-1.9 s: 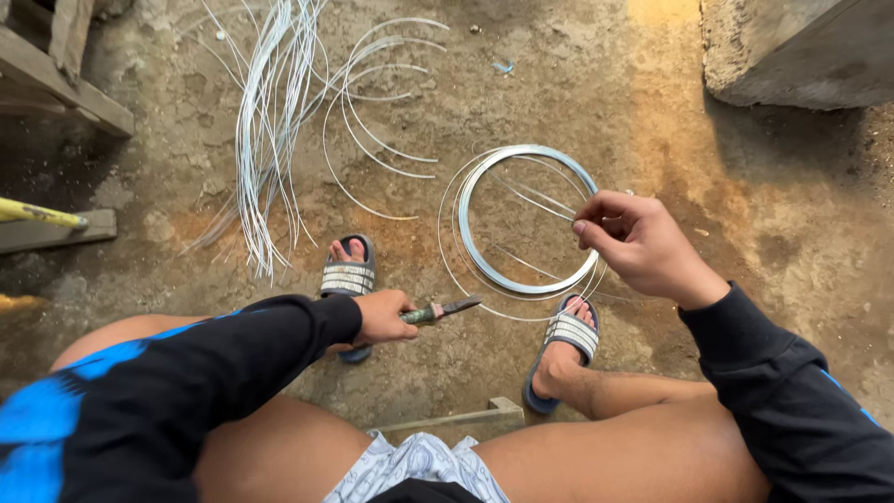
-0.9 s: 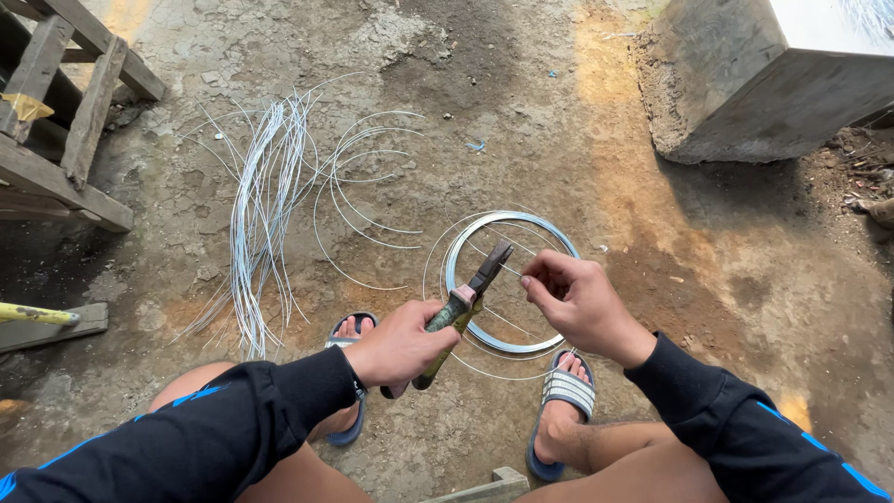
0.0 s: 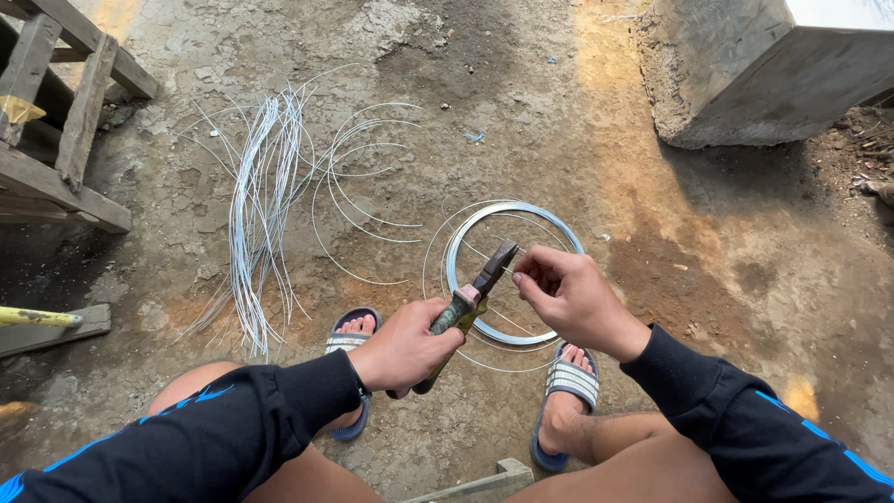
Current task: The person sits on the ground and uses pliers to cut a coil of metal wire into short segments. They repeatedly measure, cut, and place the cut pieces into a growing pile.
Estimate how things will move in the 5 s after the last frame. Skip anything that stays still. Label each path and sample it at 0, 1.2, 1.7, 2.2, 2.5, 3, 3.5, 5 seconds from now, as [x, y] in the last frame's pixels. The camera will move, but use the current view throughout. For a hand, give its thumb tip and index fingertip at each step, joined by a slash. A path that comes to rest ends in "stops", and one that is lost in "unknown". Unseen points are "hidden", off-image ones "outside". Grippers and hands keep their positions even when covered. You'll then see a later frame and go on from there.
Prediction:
thin strand of silver wire: [510, 270] [511, 273] [508, 274] [504, 278] [503, 282] [501, 276] [521, 282] [545, 279]
curved length of cut silver wire: [514, 250] [513, 253] [511, 252] [511, 254] [509, 256] [510, 250] [524, 249] [540, 274]
left hand: [455, 334]/[448, 341] [460, 333]/[451, 343] [470, 333]/[463, 300] [474, 342]/[458, 343] [455, 335]/[453, 339] [451, 328]/[450, 329] [462, 324]/[452, 334] [456, 324]/[452, 323]
right hand: [516, 280]/[520, 285] [516, 281]/[518, 286] [514, 283]/[517, 287] [510, 286]/[512, 292] [507, 290]/[510, 294] [507, 282]/[511, 286] [531, 290]/[526, 293] [564, 314]/[561, 317]

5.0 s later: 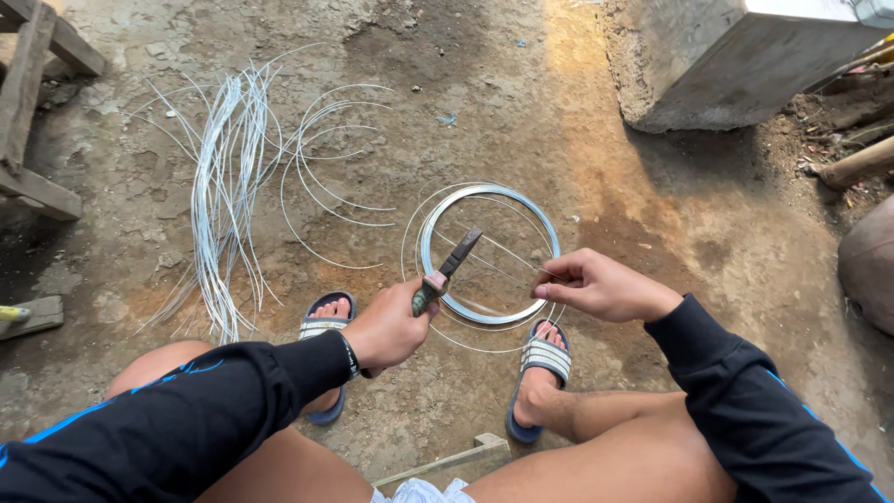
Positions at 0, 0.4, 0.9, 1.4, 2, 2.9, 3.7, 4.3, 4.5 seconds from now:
pliers with yellow-green handles: [436, 282] [428, 279] [416, 269] [421, 279] [423, 297] [432, 312] [445, 373] [421, 417] [412, 402]
thin strand of silver wire: [520, 260] [502, 269] [525, 247] [595, 197] outside hidden [489, 230] stops
curved length of cut silver wire: [514, 257] [502, 265] [512, 234] [578, 153] outside [347, 60] stops
left hand: [433, 308]/[429, 308] [430, 304]/[425, 308] [428, 293]/[418, 304] [421, 303]/[420, 306] [430, 321]/[426, 324] [436, 337]/[436, 337] [417, 396]/[434, 378] [431, 392]/[442, 372] [461, 251]/[477, 257]
right hand: [539, 294]/[535, 297] [532, 293]/[538, 301] [553, 268]/[548, 275] [621, 222]/[607, 232] outside/[553, 7] [523, 190]/[511, 169] [512, 241]/[483, 229] stops

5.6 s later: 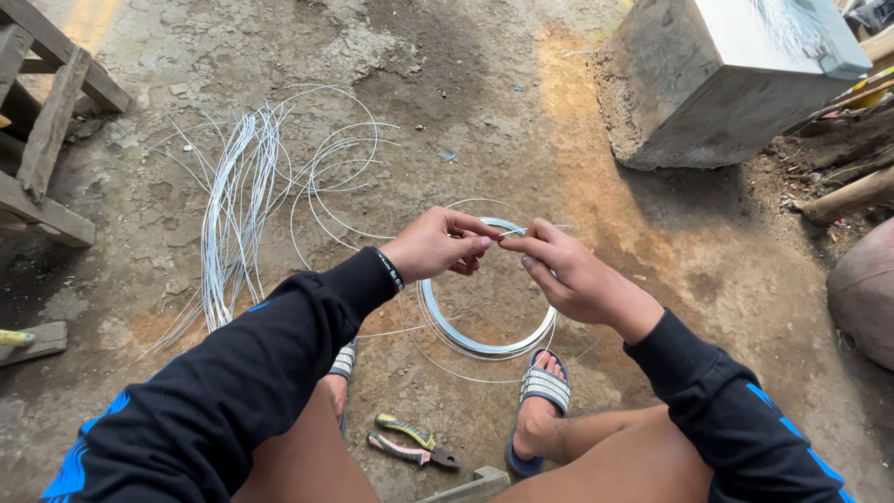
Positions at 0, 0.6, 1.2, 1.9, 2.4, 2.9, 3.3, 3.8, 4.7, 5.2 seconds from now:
thin strand of silver wire: [497, 239] [500, 249] [496, 262] [513, 275] [514, 287] [513, 297] [511, 307] [514, 299] [520, 266] [519, 267]
left hand: [488, 241]/[501, 240] [491, 252]/[503, 246] [493, 272]/[503, 263] [481, 290]/[488, 287] [476, 304]/[480, 304] [484, 303]/[488, 311] [482, 320]/[474, 328] [478, 325]/[482, 328] [515, 271]/[520, 270] [516, 273]/[521, 272]
right hand: [529, 263]/[506, 244] [517, 268]/[505, 259] [503, 276]/[506, 255] [545, 274]/[542, 261] [546, 288]/[540, 286] [543, 294]/[545, 300] [545, 296]/[551, 300] [545, 286]/[552, 287] [525, 309]/[515, 250] [521, 301]/[513, 249]

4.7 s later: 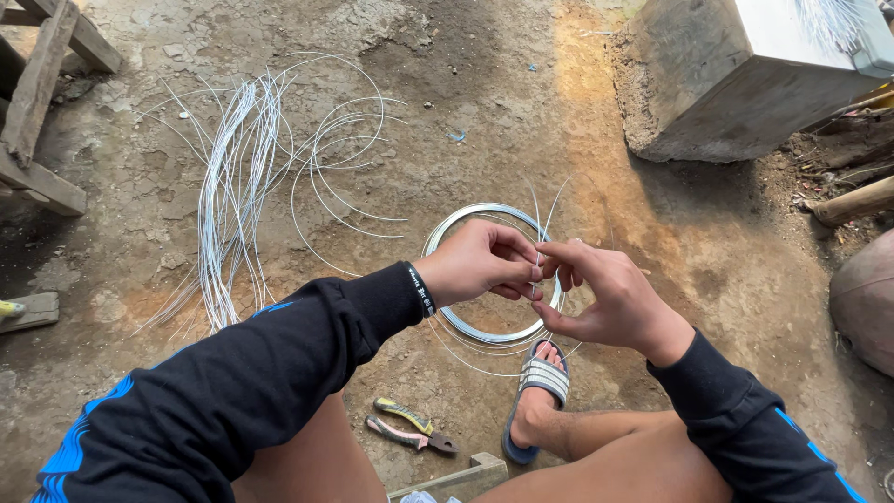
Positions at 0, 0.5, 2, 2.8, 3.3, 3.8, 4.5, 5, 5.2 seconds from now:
thin strand of silver wire: [538, 263] [537, 264] [532, 261] [509, 228] [488, 222] [496, 235] [492, 227] [500, 223] [505, 229]
left hand: [532, 268]/[536, 266] [532, 269]/[537, 268] [529, 266]/[529, 262] [514, 227]/[508, 220] [495, 222]/[489, 220] [492, 238]/[488, 244] [494, 229]/[489, 234] stops
right hand: [541, 308]/[537, 247] [537, 300]/[534, 245] [534, 283]/[531, 290] [497, 247]/[493, 252] [450, 244]/[451, 250] [445, 262]/[446, 262] [439, 265]/[441, 268] [529, 231]/[552, 220] [518, 231]/[519, 214]

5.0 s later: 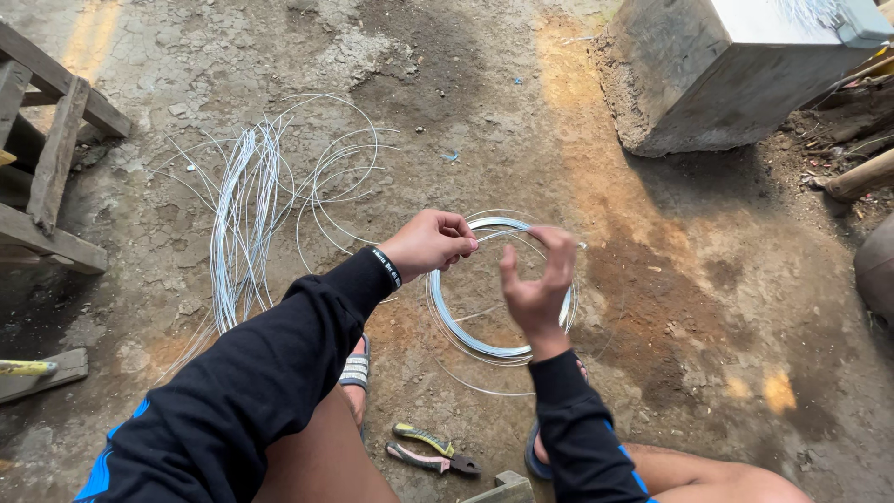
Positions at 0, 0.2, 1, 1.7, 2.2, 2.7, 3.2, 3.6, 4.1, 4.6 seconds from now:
thin strand of silver wire: [485, 239] [488, 245] [512, 274] [521, 274] [516, 277] [537, 279] [536, 287] [536, 284] [532, 286] [530, 290]
left hand: [474, 245]/[471, 250] [473, 250]/[471, 254] [474, 281]/[478, 284] [483, 305]/[492, 299] [479, 313]/[493, 302] [513, 327]/[531, 314] [510, 339]/[539, 306] [510, 331]/[536, 308] [491, 313]/[514, 313] [483, 331]/[517, 309]
right hand: [509, 245]/[530, 231] [500, 246]/[498, 229] [550, 278]/[550, 286] [566, 260]/[564, 258] [563, 260]/[559, 255] [572, 254]/[566, 256] [575, 252]/[568, 254] [577, 254]/[568, 256] [577, 268]/[573, 272] [572, 272]/[570, 275]

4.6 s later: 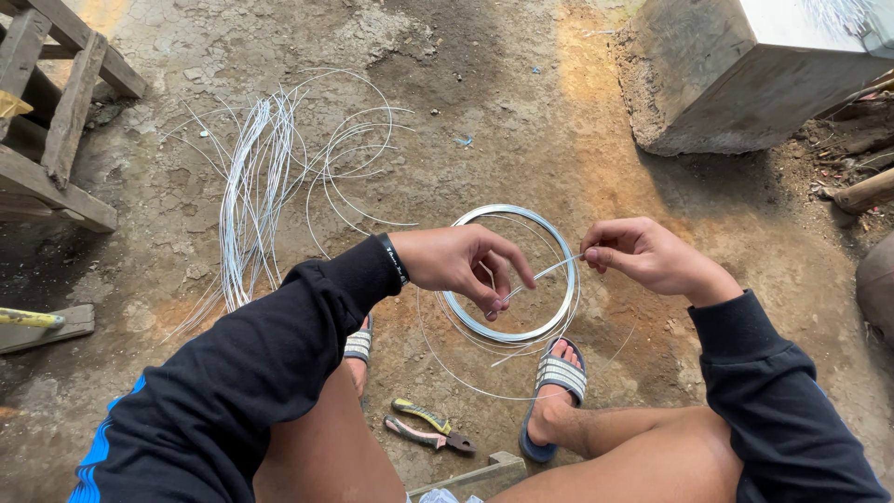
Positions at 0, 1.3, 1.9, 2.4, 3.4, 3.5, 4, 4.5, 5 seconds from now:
thin strand of silver wire: [545, 272] [520, 298] [501, 315] [503, 316] [505, 317] [506, 317] [509, 315] [508, 313] [519, 300]
left hand: [497, 308]/[532, 290] [467, 318]/[489, 316] [478, 327]/[492, 322] [487, 329]/[498, 324] [489, 323]/[495, 325] [486, 330]/[496, 327] [484, 334]/[496, 325] [482, 334]/[496, 323] [494, 314]/[508, 300]
right hand: [588, 258]/[585, 262] [556, 296]/[549, 292] [513, 324]/[516, 318] [516, 320]/[522, 318] [518, 322]/[509, 315] [520, 322]/[510, 315] [522, 318]/[522, 312] [522, 317]/[522, 312] [528, 306]/[527, 297]

